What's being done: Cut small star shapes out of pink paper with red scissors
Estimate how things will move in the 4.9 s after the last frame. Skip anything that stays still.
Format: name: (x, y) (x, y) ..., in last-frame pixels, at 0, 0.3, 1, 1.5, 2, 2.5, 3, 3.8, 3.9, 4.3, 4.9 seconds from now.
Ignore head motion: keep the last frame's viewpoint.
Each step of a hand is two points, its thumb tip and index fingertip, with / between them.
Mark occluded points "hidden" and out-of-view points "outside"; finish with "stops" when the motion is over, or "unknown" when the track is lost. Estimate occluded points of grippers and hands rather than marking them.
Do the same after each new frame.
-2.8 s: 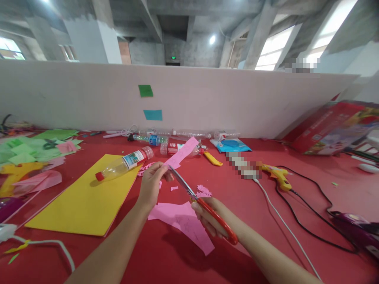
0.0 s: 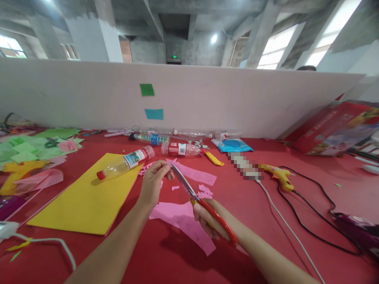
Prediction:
pink paper strip: (194, 174) (195, 175) (195, 176) (194, 174) (193, 166) (191, 155) (192, 156) (190, 160) (192, 160) (188, 168) (178, 181)

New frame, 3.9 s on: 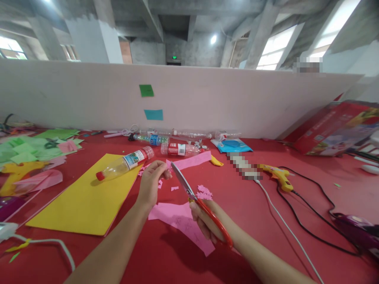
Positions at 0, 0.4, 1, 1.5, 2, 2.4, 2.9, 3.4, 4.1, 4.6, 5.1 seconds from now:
pink paper strip: (191, 161) (188, 168) (177, 181) (177, 181) (174, 181) (172, 181) (171, 181) (169, 181) (177, 175) (186, 183) (187, 185)

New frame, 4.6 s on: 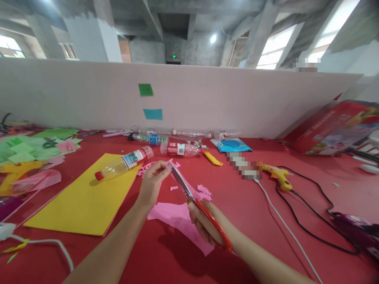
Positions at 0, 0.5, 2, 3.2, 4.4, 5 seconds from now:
red-handled scissors: (198, 204) (197, 204) hidden (209, 192) (205, 198) (201, 202)
pink paper strip: (185, 182) (186, 185) (193, 178) (180, 187) (169, 177) (171, 184)
left hand: (170, 168)/(169, 172) (170, 168)/(169, 172) (189, 188)/(193, 187) (179, 176)/(176, 182) (170, 167)/(169, 175) (171, 169)/(172, 178)

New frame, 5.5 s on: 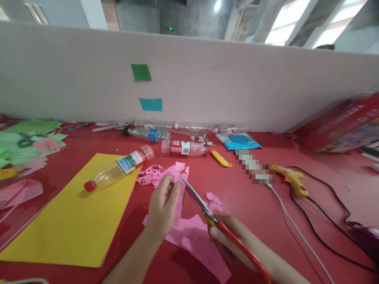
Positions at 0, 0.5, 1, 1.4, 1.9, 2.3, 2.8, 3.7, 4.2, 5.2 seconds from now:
pink paper strip: (179, 194) (179, 196) (179, 197) (178, 195) (183, 197) (187, 197) (193, 200) (194, 201) (199, 202) (200, 202)
left hand: (179, 183)/(176, 195) (181, 183)/(175, 196) (181, 184)/(176, 195) (181, 183)/(174, 194) (177, 182)/(172, 196) (179, 183)/(176, 198) (181, 184)/(178, 200) (184, 184)/(178, 197) (185, 186)/(182, 203) (187, 186)/(184, 205)
right hand: (207, 227)/(216, 241) (208, 227)/(220, 240) (203, 229)/(218, 240) (206, 226)/(217, 241) (206, 226)/(212, 242) (207, 229)/(207, 245) (203, 232)/(207, 253) (204, 230)/(217, 249) (203, 234)/(212, 248) (200, 228)/(208, 244)

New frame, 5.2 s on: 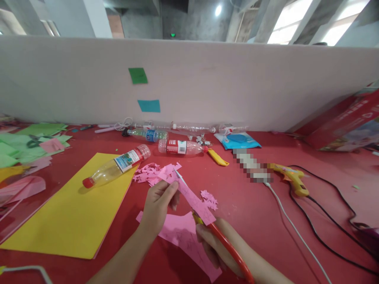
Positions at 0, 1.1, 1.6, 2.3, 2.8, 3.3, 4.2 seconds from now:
red-handled scissors: (210, 226) (215, 203) (212, 207) (203, 221) stops
pink paper strip: (191, 197) (181, 172) (172, 169) (152, 190) (150, 189) (149, 184) (148, 183)
left hand: (179, 182)/(175, 200) (167, 179)/(179, 173) (179, 190)/(174, 162) (168, 178)/(172, 193) (166, 177)/(172, 189) (168, 179)/(169, 193) (168, 180)/(168, 193)
right hand: (192, 224)/(199, 240) (202, 203)/(204, 224) (199, 207)/(199, 229) (190, 230)/(203, 247) (194, 232)/(205, 248) (193, 227)/(204, 243) (190, 230)/(206, 240)

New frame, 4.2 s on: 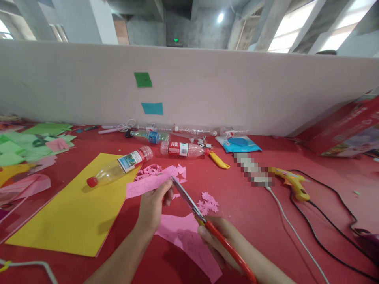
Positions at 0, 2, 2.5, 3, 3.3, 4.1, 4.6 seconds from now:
red-handled scissors: (205, 223) (202, 224) (200, 224) (201, 223) (203, 222) (207, 218) (206, 215)
pink paper strip: (151, 183) (160, 195) (161, 195) (160, 196) (159, 188) (157, 171) (163, 166)
left hand: (170, 180)/(170, 194) (170, 184)/(176, 196) (170, 188)/(182, 196) (170, 185)/(178, 198) (168, 180)/(173, 194) (167, 174)/(168, 187) (172, 174)/(172, 182)
right hand: (191, 230)/(207, 241) (194, 226)/(194, 249) (195, 224)/(193, 248) (191, 222)/(192, 245) (192, 222)/(195, 244) (194, 221)/(203, 239) (195, 217)/(203, 237)

